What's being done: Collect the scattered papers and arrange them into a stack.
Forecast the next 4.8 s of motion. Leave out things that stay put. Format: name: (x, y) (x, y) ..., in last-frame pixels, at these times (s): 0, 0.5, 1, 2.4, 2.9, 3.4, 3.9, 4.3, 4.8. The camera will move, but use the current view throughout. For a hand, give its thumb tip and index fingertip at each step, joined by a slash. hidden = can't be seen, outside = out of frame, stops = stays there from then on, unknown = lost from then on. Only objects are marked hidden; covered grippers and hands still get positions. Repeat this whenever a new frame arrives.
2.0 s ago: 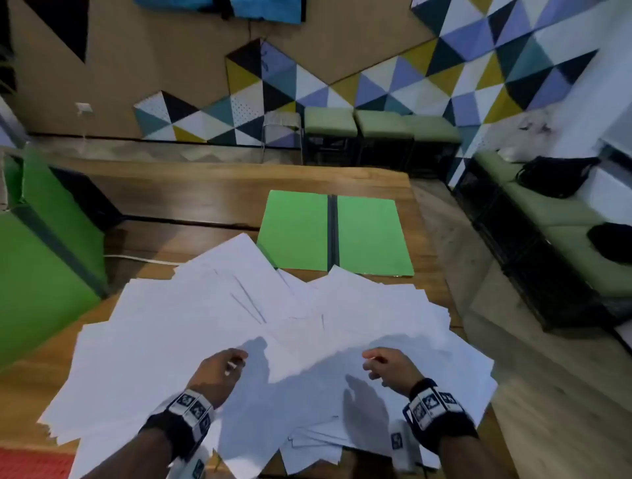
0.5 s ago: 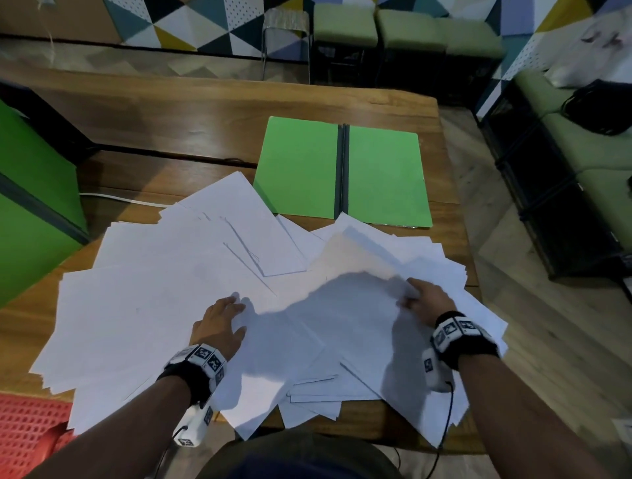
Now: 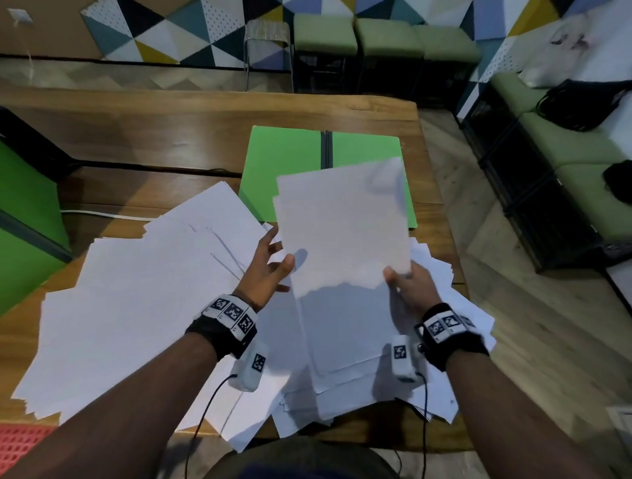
stack of white paper: (346, 281) (317, 328) (317, 333) (314, 326) (311, 329) (287, 327) (285, 324) (289, 322) (301, 322)
bunch of white sheets: hidden hidden hidden hidden (419, 305) (386, 326) (390, 304) (372, 264) (308, 311)
left hand: (297, 253)/(279, 228) (286, 258)/(276, 228) (277, 261)/(273, 248) (288, 287)/(279, 294) (279, 287)/(266, 288) (254, 283)/(239, 285) (248, 276)/(239, 280) (254, 273)/(247, 276) (256, 264)/(257, 280)
right hand: (386, 270)/(385, 265) (342, 317)/(348, 304) (363, 305)/(361, 277) (357, 293)/(357, 268) (355, 285)/(352, 265) (389, 307)/(394, 270) (420, 270)/(418, 264) (408, 250)/(414, 247) (339, 301)/(354, 269)

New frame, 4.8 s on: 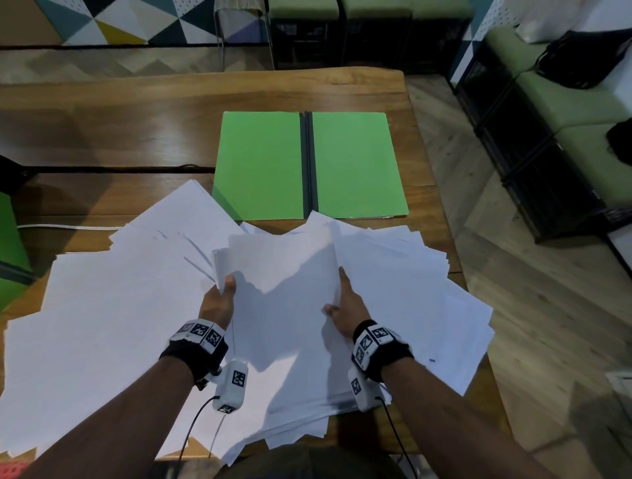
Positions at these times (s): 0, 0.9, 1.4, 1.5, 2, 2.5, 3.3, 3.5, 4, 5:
stack of white paper: (286, 331) (270, 334) (270, 337) (271, 337) (271, 337) (272, 337) (261, 345) (290, 335) (275, 337) (263, 340)
bunch of white sheets: (405, 296) (358, 286) (359, 291) (358, 291) (365, 306) (363, 316) (341, 288) (303, 319) hidden hidden
bunch of white sheets: hidden hidden hidden hidden hidden hidden hidden hidden (404, 294) (361, 291)
left hand: (232, 273)/(237, 288) (231, 288)/(220, 286) (226, 297)/(217, 298) (226, 297)/(217, 297) (228, 295)/(219, 295) (229, 294)/(220, 295) (234, 295)/(230, 298) (234, 290)/(233, 296) (250, 293)/(240, 295) (220, 304)/(207, 301)
right hand: (327, 304)/(342, 267) (364, 278)/(378, 232) (368, 280)/(376, 234) (369, 280)/(377, 243) (379, 290)/(387, 255) (384, 290)/(385, 267) (381, 271)/(385, 253) (342, 303)/(347, 283) (308, 293)/(320, 278) (371, 269)/(381, 240)

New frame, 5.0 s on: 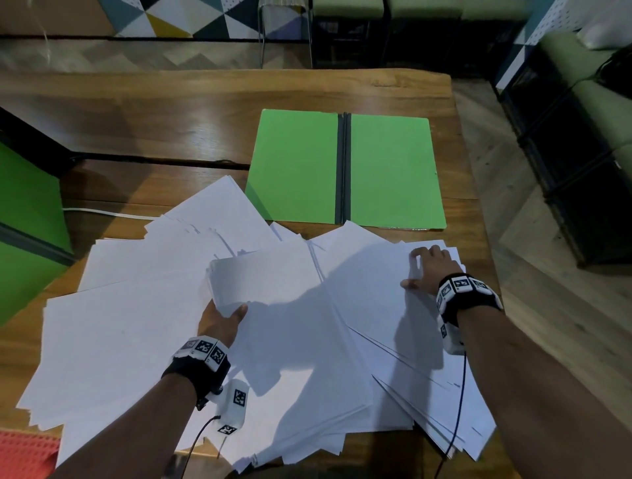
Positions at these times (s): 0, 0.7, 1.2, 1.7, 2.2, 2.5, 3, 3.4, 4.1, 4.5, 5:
stack of white paper: (284, 346) (287, 343) (288, 345) (287, 345) (283, 358) (280, 363) (281, 386) (276, 379) (277, 374) (277, 376) (277, 364)
bunch of white sheets: (390, 306) (386, 330) (412, 351) (420, 275) (323, 241) (288, 199) (288, 226) (284, 283) (287, 281) (296, 290) (313, 317)
right hand: (401, 283)/(414, 254) (390, 284)/(402, 263) (430, 313)/(442, 295) (465, 243)/(471, 230) (383, 216)/(387, 202) (357, 190)/(362, 175) (346, 203)/(351, 194) (334, 266)/(336, 257) (344, 263)/(341, 238) (342, 285)/(356, 265) (369, 316)/(368, 299)

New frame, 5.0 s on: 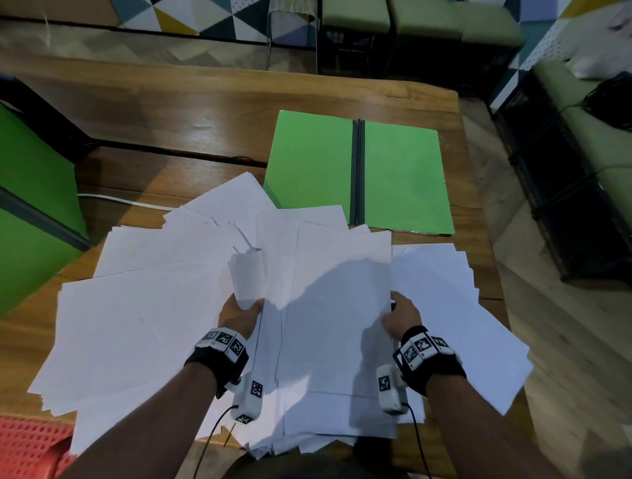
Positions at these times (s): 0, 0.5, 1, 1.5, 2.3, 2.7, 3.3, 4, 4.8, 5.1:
stack of white paper: (294, 356) (296, 352) (296, 351) (295, 361) (297, 363) (298, 364) (299, 338) (304, 333) (300, 338) (301, 341)
bunch of white sheets: (331, 311) (319, 313) (316, 307) (311, 262) (308, 276) (321, 287) (302, 328) hidden hidden hidden
left hand: (263, 298)/(252, 295) (268, 293)/(254, 295) (269, 299)/(253, 295) (266, 289)/(252, 292) (268, 304)/(253, 294) (259, 297)/(249, 293) (266, 294)/(247, 288) (251, 241)/(244, 235) (253, 250)/(247, 256) (265, 253)/(255, 249)
right hand: (383, 312)/(382, 296) (365, 298)/(368, 282) (359, 287)/(363, 275) (358, 252)/(354, 231) (340, 270)/(360, 266) (369, 285)/(371, 263) (346, 327)/(345, 297) (349, 311)/(349, 271) (349, 294)/(346, 283) (337, 297)/(346, 279)

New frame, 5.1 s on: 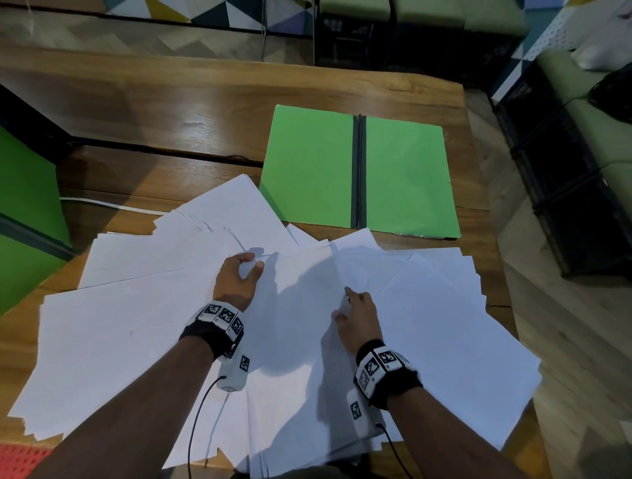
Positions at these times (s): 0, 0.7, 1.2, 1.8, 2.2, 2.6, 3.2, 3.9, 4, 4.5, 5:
stack of white paper: (301, 356) (298, 358) (303, 357) (305, 360) (314, 353) (272, 345) (260, 351) (272, 357) (272, 357) (250, 378) (264, 356)
bunch of white sheets: (449, 331) (449, 331) (434, 337) (437, 353) (435, 354) (427, 329) (365, 347) (439, 272) (426, 271) (301, 320) (263, 357)
left hand: (261, 263)/(251, 258) (259, 274)/(237, 262) (269, 321)/(257, 327) (272, 317)/(257, 314) (278, 319)/(266, 304) (234, 322)/(219, 311) (233, 321)/(213, 317) (231, 318)/(216, 314) (228, 314)/(215, 316) (206, 309)/(203, 317) (219, 310)/(209, 315)
right hand: (339, 308)/(347, 288) (338, 293)/(335, 254) (446, 322)/(477, 295) (448, 352)/(481, 319) (459, 341)/(470, 334) (444, 316)/(452, 308) (394, 323)/(414, 309) (476, 256)/(489, 236) (453, 246)/(462, 222) (339, 282)/(349, 263) (306, 318)/(316, 290)

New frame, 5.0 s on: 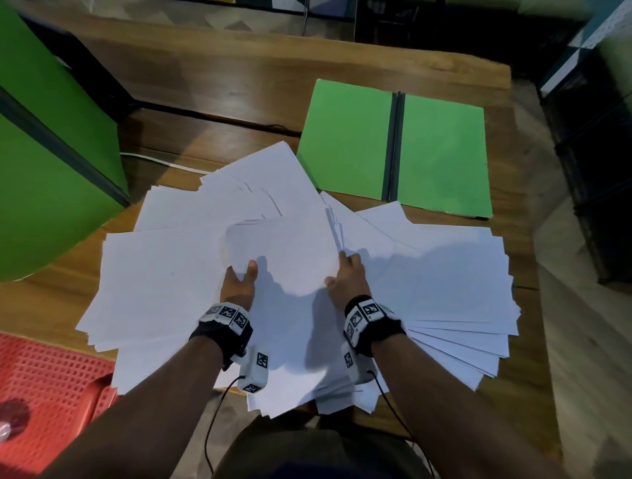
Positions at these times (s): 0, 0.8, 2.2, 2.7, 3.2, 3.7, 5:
stack of white paper: (291, 306) (299, 307) (298, 310) (298, 313) (290, 315) (304, 310) (310, 310)
bunch of white sheets: (444, 281) (427, 284) (426, 318) (468, 257) (365, 260) (309, 304) hidden
bunch of white sheets: hidden hidden hidden hidden hidden (438, 301) (410, 309)
left hand: (255, 259)/(244, 265) (265, 268)/(246, 268) (264, 271)/(243, 271) (261, 267)/(243, 269) (257, 261)/(244, 266) (268, 262)/(252, 263) (275, 265)/(256, 266)
right hand: (332, 277)/(343, 254) (424, 267)/(430, 229) (447, 290)/(446, 263) (519, 212)/(511, 203) (403, 240)/(409, 228) (343, 275)/(359, 255) (434, 269)/(425, 252)

